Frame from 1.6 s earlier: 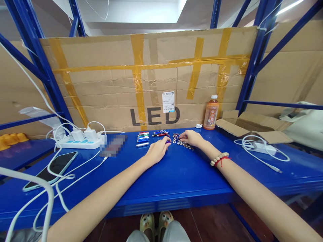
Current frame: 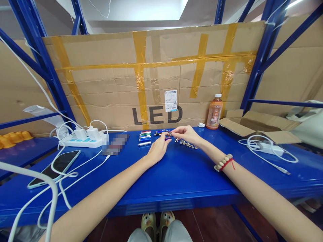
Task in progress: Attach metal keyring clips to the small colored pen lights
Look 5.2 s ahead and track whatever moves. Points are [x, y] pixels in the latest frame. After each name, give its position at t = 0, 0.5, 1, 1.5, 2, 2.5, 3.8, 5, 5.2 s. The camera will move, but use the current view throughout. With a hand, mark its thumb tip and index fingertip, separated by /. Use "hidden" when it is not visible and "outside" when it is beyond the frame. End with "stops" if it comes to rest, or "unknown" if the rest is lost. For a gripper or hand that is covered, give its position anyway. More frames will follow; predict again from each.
metal keyring clip: [171, 134] [172, 137] [172, 138] [172, 141] [171, 141] [170, 139] [169, 135] [171, 139] [171, 139]
left hand: [170, 139]/[171, 135] [170, 140]/[174, 137] [170, 140]/[173, 141] [171, 143]/[174, 143] [169, 143]/[169, 143] [168, 141]/[168, 142] [167, 137]/[170, 137] [169, 142]/[169, 143] [170, 141]/[169, 142]
right hand: [172, 135]/[170, 133] [171, 138]/[171, 137] [172, 141]/[173, 140] [172, 143]/[175, 143] [171, 143]/[174, 144] [169, 141]/[172, 142] [171, 137]/[169, 133] [171, 141]/[174, 142] [170, 140]/[174, 142]

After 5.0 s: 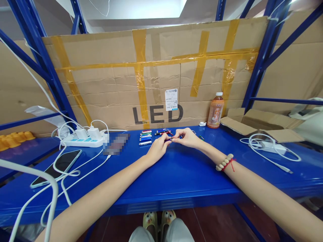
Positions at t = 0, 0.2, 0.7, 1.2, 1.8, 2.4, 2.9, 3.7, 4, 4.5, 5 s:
left hand: [170, 141]/[170, 142] [170, 140]/[170, 142] [171, 141]/[172, 139] [168, 136]/[172, 136] [171, 139]/[175, 140] [172, 141]/[176, 137] [169, 138]/[172, 136] [172, 143]/[173, 142] [171, 143]/[172, 142] [171, 141]/[175, 141] [170, 138]/[172, 138]
right hand: [171, 140]/[175, 141] [171, 139]/[175, 141] [168, 135]/[176, 142] [170, 133]/[171, 134] [171, 138]/[172, 138] [172, 139]/[174, 140] [172, 137]/[170, 135] [173, 143]/[176, 143] [171, 141]/[175, 143] [169, 141]/[174, 143] [171, 137]/[170, 136]

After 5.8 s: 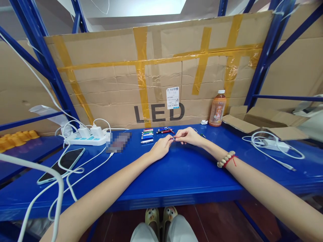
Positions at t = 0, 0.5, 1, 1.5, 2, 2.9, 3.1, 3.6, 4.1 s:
metal keyring clip: [175, 138] [174, 138] [175, 127] hidden hidden hidden hidden hidden hidden
left hand: [172, 140]/[175, 142] [172, 140]/[174, 141] [172, 137]/[171, 136] stops
right hand: [175, 141]/[176, 140] [173, 139]/[176, 140] [174, 127]/[178, 131] [189, 131]/[193, 131] [185, 135]/[182, 133] [185, 132]/[185, 131] [188, 131]/[186, 128] [188, 129]/[186, 129] [187, 127]/[186, 123]

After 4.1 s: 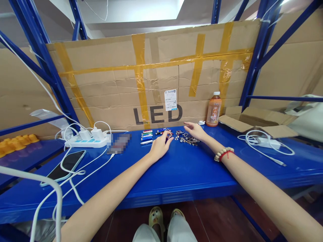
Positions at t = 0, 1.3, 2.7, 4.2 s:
metal keyring clip: hidden [188, 135] [171, 132] [171, 133]
right hand: [185, 127]/[184, 124] [188, 136]/[190, 134] [171, 133]/[171, 134] [171, 134]/[170, 134]

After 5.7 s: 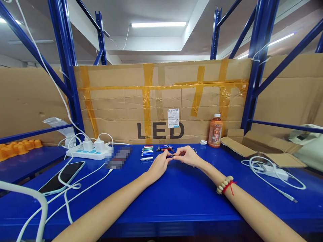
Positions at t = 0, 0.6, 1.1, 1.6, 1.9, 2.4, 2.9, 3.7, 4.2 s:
purple pen light: [169, 157] [170, 154] [169, 153] [166, 152] [167, 153] [166, 154] [162, 154] [162, 153] [165, 154]
metal keyring clip: [173, 156] [173, 154] [173, 152] [189, 142] hidden hidden hidden hidden hidden
metal keyring clip: hidden hidden hidden hidden hidden [184, 153] [181, 146] [167, 155] [168, 156]
left hand: [171, 158]/[172, 158] [171, 156]/[173, 155] [170, 157]/[172, 154] [168, 154]/[168, 151] [168, 155]/[169, 152] [167, 157]/[168, 156] [165, 153]/[165, 155] [165, 152]/[164, 154] [166, 154]/[166, 155]
right hand: [172, 158]/[175, 159] [173, 155]/[174, 157] [173, 153]/[172, 154] [190, 145]/[188, 143] [182, 154]/[181, 152] [184, 153]/[188, 156] [183, 148]/[184, 149] [169, 157]/[166, 154] [169, 159]/[171, 161]

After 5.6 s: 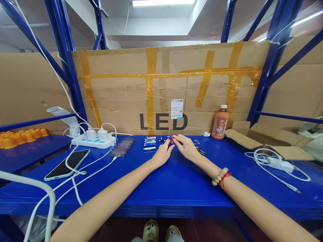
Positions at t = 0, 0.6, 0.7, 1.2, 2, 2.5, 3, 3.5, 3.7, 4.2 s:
left hand: [174, 145]/[174, 143] [171, 144]/[171, 142] [170, 145]/[170, 143] [166, 147]/[167, 141] [169, 147]/[172, 146] [169, 147]/[173, 145] [167, 147]/[170, 146] stops
right hand: [174, 139]/[171, 141] [173, 141]/[170, 139] [173, 142]/[171, 137] [178, 141]/[178, 140] [179, 139]/[178, 136] [183, 137]/[179, 135] [183, 141]/[180, 138] [172, 149]/[169, 143] [175, 144]/[175, 138] [182, 142]/[184, 138]

